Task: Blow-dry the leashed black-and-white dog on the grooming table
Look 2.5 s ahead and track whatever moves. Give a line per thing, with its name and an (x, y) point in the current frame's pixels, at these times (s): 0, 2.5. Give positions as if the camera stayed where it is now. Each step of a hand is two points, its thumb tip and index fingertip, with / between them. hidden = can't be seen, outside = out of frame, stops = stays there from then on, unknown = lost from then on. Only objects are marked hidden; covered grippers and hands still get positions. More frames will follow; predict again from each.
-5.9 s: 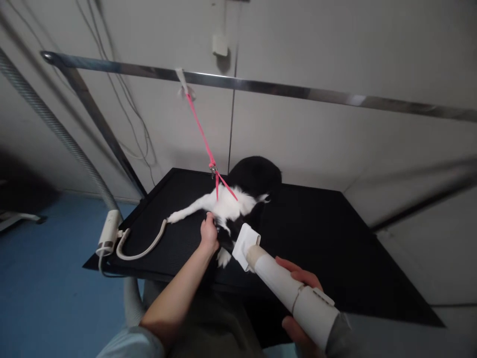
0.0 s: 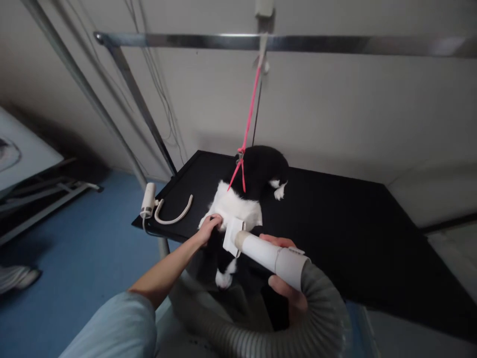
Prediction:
white dryer nozzle with gray hose: (265, 254) (297, 298)
left hand: (223, 220)/(219, 227) (239, 246)/(236, 249)
right hand: (268, 280)/(270, 248) (311, 345)/(312, 290)

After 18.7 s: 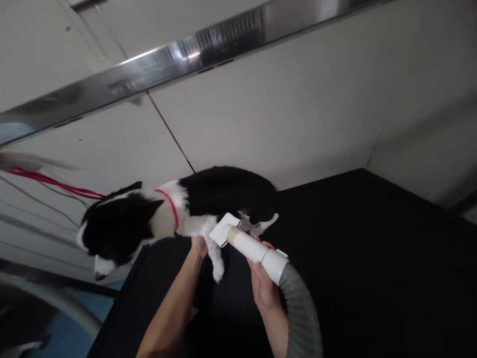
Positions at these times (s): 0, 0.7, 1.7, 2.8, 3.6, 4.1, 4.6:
white dryer nozzle with gray hose: hidden (248, 239) outside (196, 298) (199, 285) (196, 275) (200, 275)
black-and-white dog: (195, 201) (202, 200) (201, 245) (207, 207) (200, 214) (197, 218) (197, 213)
left hand: (204, 221)/(211, 220) (202, 228)/(200, 233) (191, 284)/(183, 292) (185, 222)/(180, 226) unknown

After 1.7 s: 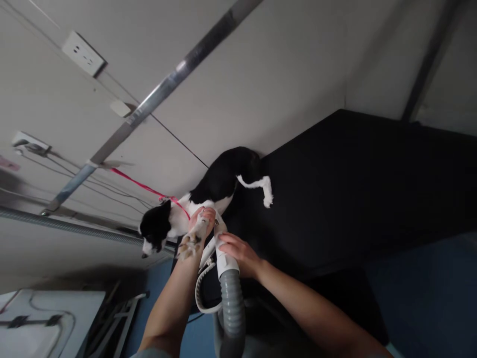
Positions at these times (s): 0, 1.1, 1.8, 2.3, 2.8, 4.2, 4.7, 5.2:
white dryer nozzle with gray hose: (225, 254) (217, 224) (216, 216) (215, 215) (221, 221) (234, 206) (234, 206) (234, 238)
black-and-white dog: (209, 192) (213, 178) (212, 185) (211, 190) (209, 185) (210, 189) (208, 183) (206, 187)
left hand: (207, 208)/(202, 209) (200, 189)/(198, 191) unknown
right hand: (222, 262)/(217, 249) (214, 229)/(209, 227) (212, 223)/(209, 214) (213, 221)/(210, 212) (221, 224)/(222, 216) (238, 215)/(237, 203) (236, 214)/(235, 202) (238, 248)/(235, 232)

